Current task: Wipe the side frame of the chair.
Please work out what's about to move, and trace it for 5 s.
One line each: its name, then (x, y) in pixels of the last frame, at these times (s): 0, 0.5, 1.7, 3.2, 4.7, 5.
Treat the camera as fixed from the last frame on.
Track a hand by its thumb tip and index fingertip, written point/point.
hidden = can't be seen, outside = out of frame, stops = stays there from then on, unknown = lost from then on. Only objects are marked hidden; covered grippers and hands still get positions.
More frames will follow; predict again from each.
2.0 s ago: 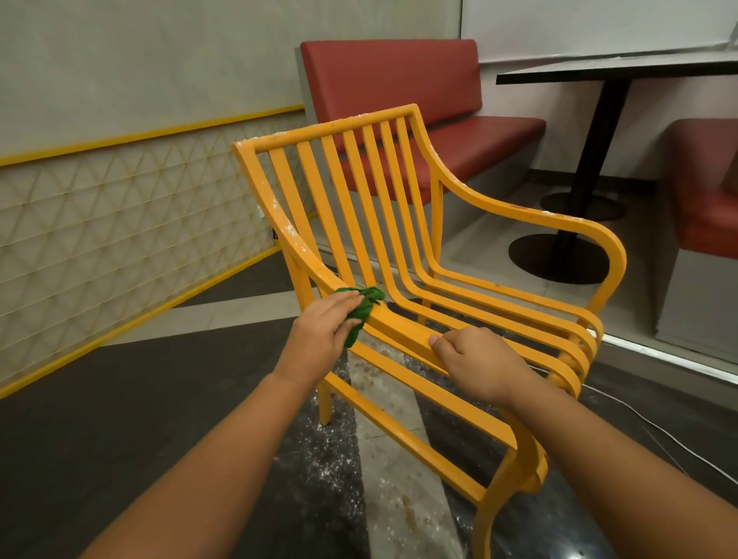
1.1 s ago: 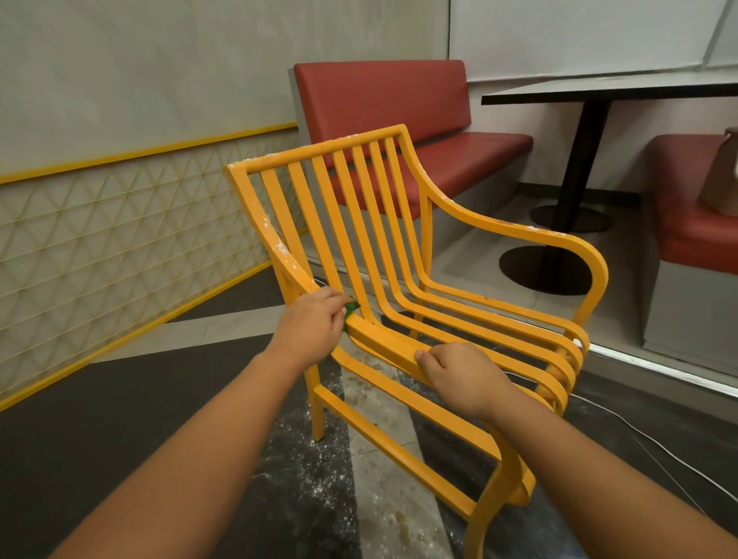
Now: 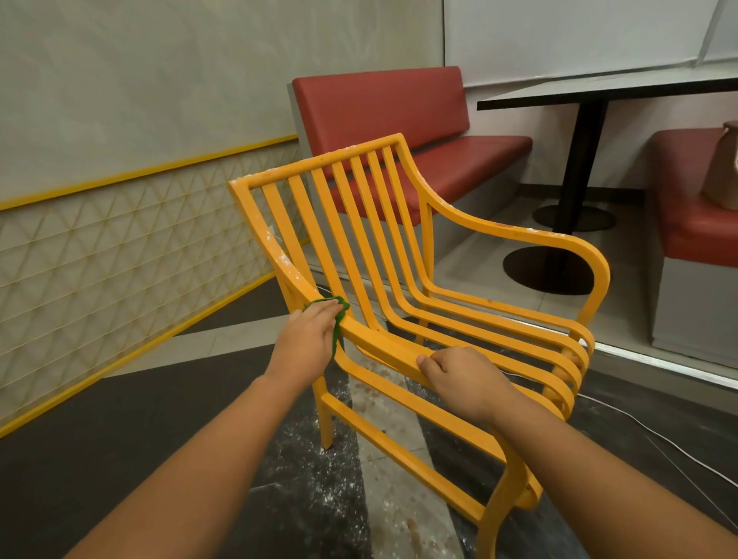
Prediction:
green cleaning cloth: (339, 311) (334, 307) (336, 306) (356, 328) (306, 281) (291, 262)
left hand: (328, 321)/(338, 304) (324, 310)/(332, 296) (328, 310)/(335, 302) (350, 326)/(357, 314) (294, 294)/(304, 278) (285, 283)/(291, 264)
right hand: (417, 351)/(430, 387) (418, 349)/(431, 386) (419, 348)/(432, 385) (407, 343)/(422, 373) (346, 326)/(369, 346) (346, 326)/(368, 346)

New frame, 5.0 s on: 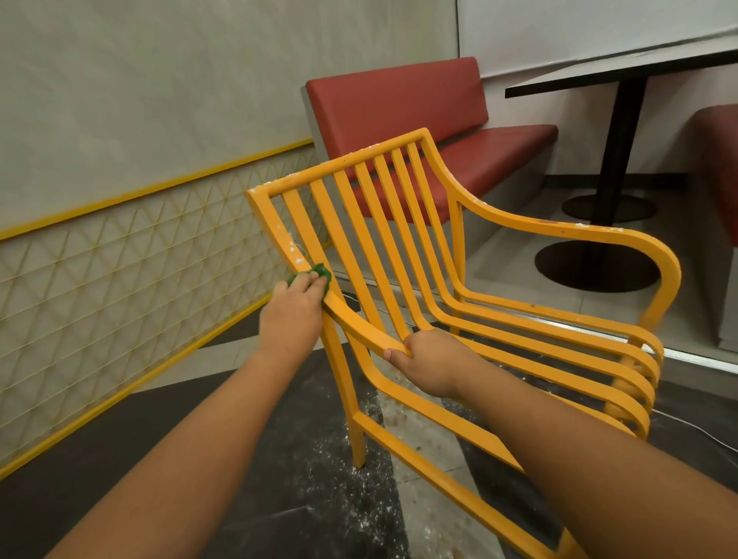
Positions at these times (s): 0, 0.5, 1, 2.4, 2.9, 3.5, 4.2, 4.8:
green cleaning cloth: (318, 274) (321, 277) (319, 276) (287, 233) (287, 228) (312, 260) (351, 299) (351, 296)
left hand: (312, 298)/(317, 277) (315, 299)/(319, 280) (311, 298)/(315, 278) (277, 263)/(283, 243) (281, 254)/(287, 239) (305, 280)/(311, 264) (346, 309)/(351, 302) (346, 311)/(352, 300)

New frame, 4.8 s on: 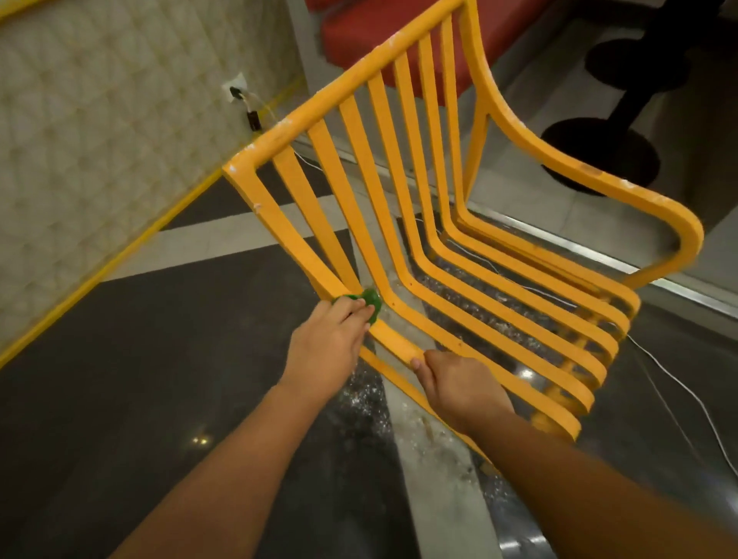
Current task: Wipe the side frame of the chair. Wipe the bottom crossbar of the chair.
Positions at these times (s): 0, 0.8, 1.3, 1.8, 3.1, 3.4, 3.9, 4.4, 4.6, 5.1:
green cleaning cloth: (369, 302) (279, 216) (252, 193) (237, 159) (254, 152) (259, 143) (268, 132) (284, 122) (266, 135) (266, 128)
left hand: (365, 323)/(370, 305) (279, 232)/(283, 225) (241, 203)/(249, 198) (222, 179)/(237, 166) (224, 153)/(254, 150) (243, 139)/(264, 141) (255, 124)/(280, 127) (270, 115)/(293, 119) (249, 133)/(274, 131) (247, 129)/(271, 127)
right hand: (414, 360)/(430, 375) (415, 350)/(423, 374) (322, 299)/(332, 292) (316, 303)/(330, 294) (248, 204)/(279, 209) (230, 193)/(267, 191) (212, 153)/(273, 189) (236, 165)/(255, 203) (234, 160)/(264, 205) (233, 165)/(263, 203)

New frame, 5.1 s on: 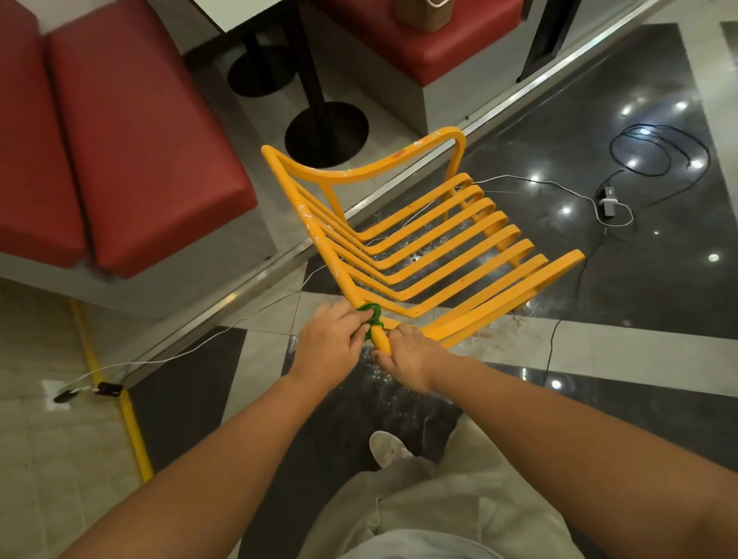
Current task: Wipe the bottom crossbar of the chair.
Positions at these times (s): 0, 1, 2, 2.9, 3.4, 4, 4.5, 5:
green cleaning cloth: (370, 315) (376, 317) (363, 297) (348, 274) (336, 258) (327, 248) (338, 254) (339, 258)
left hand: (365, 328)/(368, 312) (372, 326)/(372, 317) (359, 309)/(359, 296) (343, 281)/(344, 272) (329, 264)/(332, 256) (322, 257)/(324, 250) (328, 261)/(335, 252) (331, 265)/(340, 255)
right hand: (373, 352)/(389, 348) (372, 352)/(387, 348) (370, 352)/(386, 351) (360, 343)/(377, 315) (352, 318)/(370, 302) (346, 305)/(362, 304) (350, 298)/(362, 308) (351, 298)/(362, 309)

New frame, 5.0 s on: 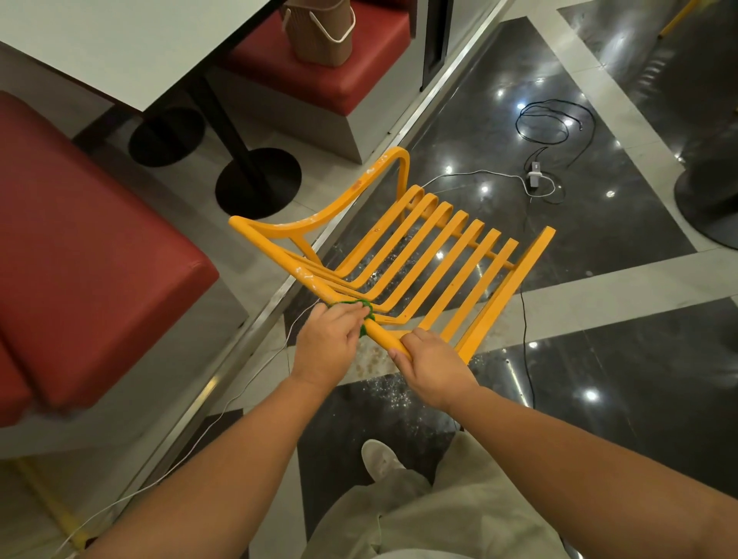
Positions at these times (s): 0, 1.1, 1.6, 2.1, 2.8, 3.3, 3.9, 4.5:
green cleaning cloth: (363, 311) (345, 296) (352, 303) (339, 294) (333, 287) (325, 287) (295, 265) (308, 274)
left hand: (358, 321)/(363, 307) (345, 293)/(331, 273) (352, 293)/(342, 277) (339, 303)/(329, 276) (333, 307)/(335, 285) (322, 296)/(323, 278) (295, 273)/(292, 255) (309, 281)/(309, 264)
right hand: (391, 347)/(401, 353) (390, 348)/(399, 353) (390, 348)/(400, 354) (386, 344)/(389, 338) (352, 311)/(356, 315) (344, 312)/(353, 314) (344, 311)/(354, 311) (344, 311)/(353, 307)

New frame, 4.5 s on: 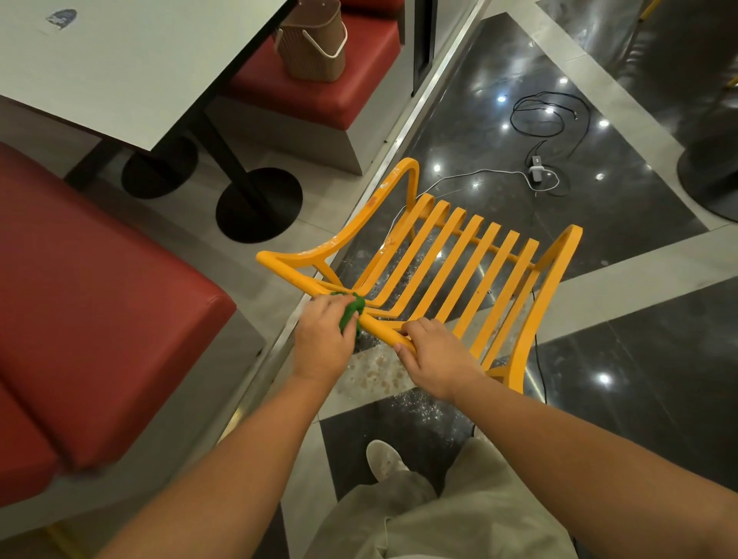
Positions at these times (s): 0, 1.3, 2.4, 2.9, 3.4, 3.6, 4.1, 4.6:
green cleaning cloth: (352, 308) (327, 289) (319, 292) (311, 285) (300, 279) (289, 271) (272, 260) (270, 257)
left hand: (354, 315)/(351, 296) (328, 299)/(325, 283) (318, 304)/(319, 286) (308, 298)/(310, 281) (298, 292)/(300, 275) (291, 282)/(289, 267) (274, 269)/(271, 255) (269, 268)/(268, 253)
right hand: (395, 343)/(400, 336) (394, 342)/(400, 338) (352, 313)/(362, 313) stops

